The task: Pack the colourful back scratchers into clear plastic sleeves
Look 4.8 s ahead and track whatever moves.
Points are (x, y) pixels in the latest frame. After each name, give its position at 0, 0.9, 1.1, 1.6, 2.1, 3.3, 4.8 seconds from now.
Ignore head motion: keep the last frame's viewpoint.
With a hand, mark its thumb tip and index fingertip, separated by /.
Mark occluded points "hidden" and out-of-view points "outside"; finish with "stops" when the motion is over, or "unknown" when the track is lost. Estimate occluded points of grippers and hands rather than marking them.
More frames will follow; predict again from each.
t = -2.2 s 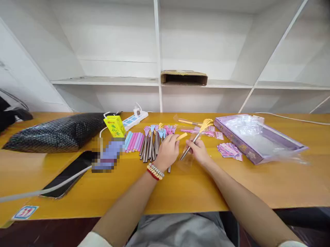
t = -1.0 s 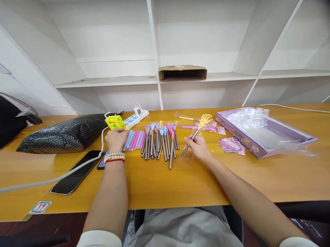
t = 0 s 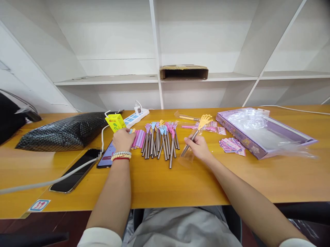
left hand: (135, 133)/(130, 131) (141, 126)/(137, 124) (176, 136)/(176, 133) (187, 147)/(185, 148) (185, 146)/(183, 148) (184, 146)/(178, 153) (183, 147)/(177, 156)
right hand: (185, 138)/(189, 145) (185, 139)/(189, 146) (187, 136)/(189, 144) (194, 130)/(189, 140) (193, 131)/(188, 140) (195, 130)/(191, 132) (195, 128)/(194, 139)

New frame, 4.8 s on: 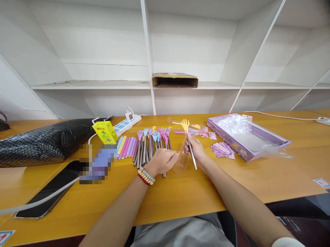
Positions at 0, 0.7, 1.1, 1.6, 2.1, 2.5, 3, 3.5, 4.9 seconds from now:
yellow back scratcher with metal shaft: (190, 144) (183, 141) (164, 137) (152, 143) stops
clear plastic sleeve: (183, 158) (183, 159) (184, 155) (184, 152) (184, 151) (185, 150) (184, 151) (184, 151) (184, 165)
left hand: (177, 155)/(172, 164) (180, 153)/(176, 151) (166, 141)/(163, 147) (155, 144)/(150, 147) (133, 136)/(130, 134) (123, 139)/(123, 139) (121, 138)/(121, 138) (170, 148)/(173, 147) (182, 170)/(182, 167)
right hand: (188, 135)/(187, 145) (179, 143)/(178, 151) (176, 147)/(173, 151) (174, 152)/(175, 157) (174, 154)/(173, 157) (173, 154)/(173, 157) (173, 155)/(172, 158) (174, 154)/(174, 157) (183, 148)/(182, 145)

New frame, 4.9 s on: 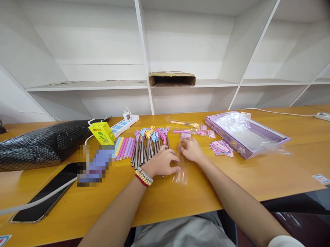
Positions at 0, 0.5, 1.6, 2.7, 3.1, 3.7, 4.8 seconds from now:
clear plastic sleeve: (183, 165) (186, 187) (183, 191) (178, 189) (175, 194) (181, 196) (174, 196)
pink and purple label card: (186, 136) (179, 148) (179, 151) (175, 144) (177, 148) (176, 147) (184, 139)
left hand: (180, 169)/(181, 167) (177, 159)/(178, 157) (180, 168)/(182, 152) (172, 147)/(172, 140) (174, 150)/(173, 140) (175, 150)/(177, 139) (175, 154)/(176, 139)
right hand: (181, 147)/(180, 144) (178, 153)/(175, 147) (176, 159)/(174, 142) (176, 149)/(174, 141) (181, 141)/(180, 138) (180, 144)/(183, 144) (185, 135)/(186, 138)

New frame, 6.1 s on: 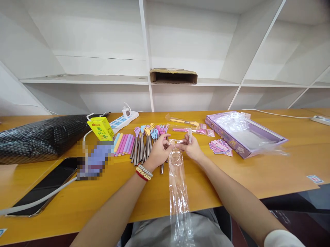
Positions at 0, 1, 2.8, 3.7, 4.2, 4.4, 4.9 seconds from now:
clear plastic sleeve: (178, 192) (168, 193) (246, 136) (243, 134) hidden hidden hidden
pink and purple label card: (190, 135) (219, 141) hidden hidden hidden hidden hidden
pink back scratcher with metal shaft: (188, 130) (188, 130) (188, 130) (190, 124) (189, 141) (184, 148) (181, 143)
clear plastic sleeve with pink header card: (193, 131) (193, 131) (193, 131) (190, 124) (186, 144) (182, 152) (180, 144)
pink handle grip: (179, 130) (179, 130) (179, 130) (181, 124) (182, 153) (178, 163) (175, 158)
left hand: (174, 146)/(172, 136) (173, 143)/(172, 141) (173, 146)/(171, 142) (176, 154)/(177, 151) (168, 137)/(170, 139) (183, 156)/(183, 151) (182, 152)/(182, 147)
right hand: (177, 146)/(187, 140) (214, 143)/(222, 138) (228, 126)/(242, 125) (198, 126)/(196, 126) (196, 134)/(190, 134) (190, 142)/(183, 142) (192, 139)/(197, 124)

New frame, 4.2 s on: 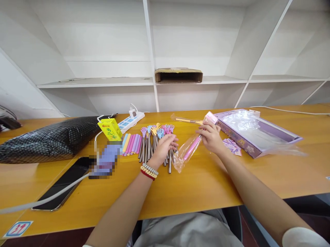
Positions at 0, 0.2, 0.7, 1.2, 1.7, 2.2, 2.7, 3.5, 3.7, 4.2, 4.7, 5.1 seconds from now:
pink back scratcher with metal shaft: (197, 140) (193, 147) (190, 142) (198, 143) (203, 134) (201, 135) (189, 130) (180, 131) (184, 134) (193, 137) (193, 144) (202, 135)
clear plastic sleeve with pink header card: (194, 143) (190, 151) (190, 143) (199, 143) (205, 133) (206, 132) (203, 130) (210, 167) (204, 157) stops
pink handle grip: (190, 152) (186, 161) (184, 157) (189, 153) (190, 139) (188, 139) (172, 132) (167, 131) (170, 133) (180, 140) (182, 152) (172, 145)
left hand: (174, 136)/(176, 138) (190, 155)/(189, 150) (189, 151)/(189, 146) (180, 144)/(179, 140) (181, 146)/(181, 144) (180, 144)/(180, 139) (164, 133)/(165, 134) (155, 131)/(157, 132) (159, 131)/(160, 133) (175, 138)/(173, 142) (190, 149)/(189, 155) (177, 146)/(172, 150)
right hand: (202, 133)/(196, 132) (197, 141)/(190, 141) (198, 138)/(203, 123) (199, 133)/(201, 140) (209, 127)/(208, 132) (210, 127)/(208, 134) (218, 123)/(216, 128) (197, 141)/(199, 140) (197, 139)/(199, 130) (201, 135)/(196, 139) (195, 137)/(193, 143) (225, 120)/(223, 127)

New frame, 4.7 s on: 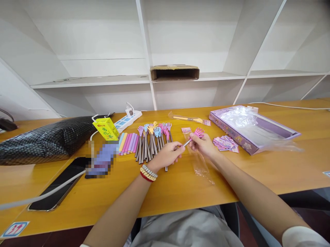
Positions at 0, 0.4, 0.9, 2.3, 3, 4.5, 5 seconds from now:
pink back scratcher with metal shaft: (187, 143) (195, 133) (233, 125) (256, 106) (261, 118) (255, 115) (244, 117)
pink handle grip: (176, 150) (166, 143) hidden hidden (169, 141) (179, 147) hidden
left hand: (186, 147)/(185, 153) (174, 144)/(169, 148) (155, 133)/(151, 142) (191, 151)/(188, 148) (171, 142)/(172, 133) (180, 149)/(181, 144) (185, 152)/(183, 148)
right hand: (191, 135)/(189, 141) (222, 117)/(220, 124) outside/(315, 111) (211, 122)/(217, 134) (227, 120)/(228, 131) (226, 122)/(222, 133) (218, 126)/(216, 136)

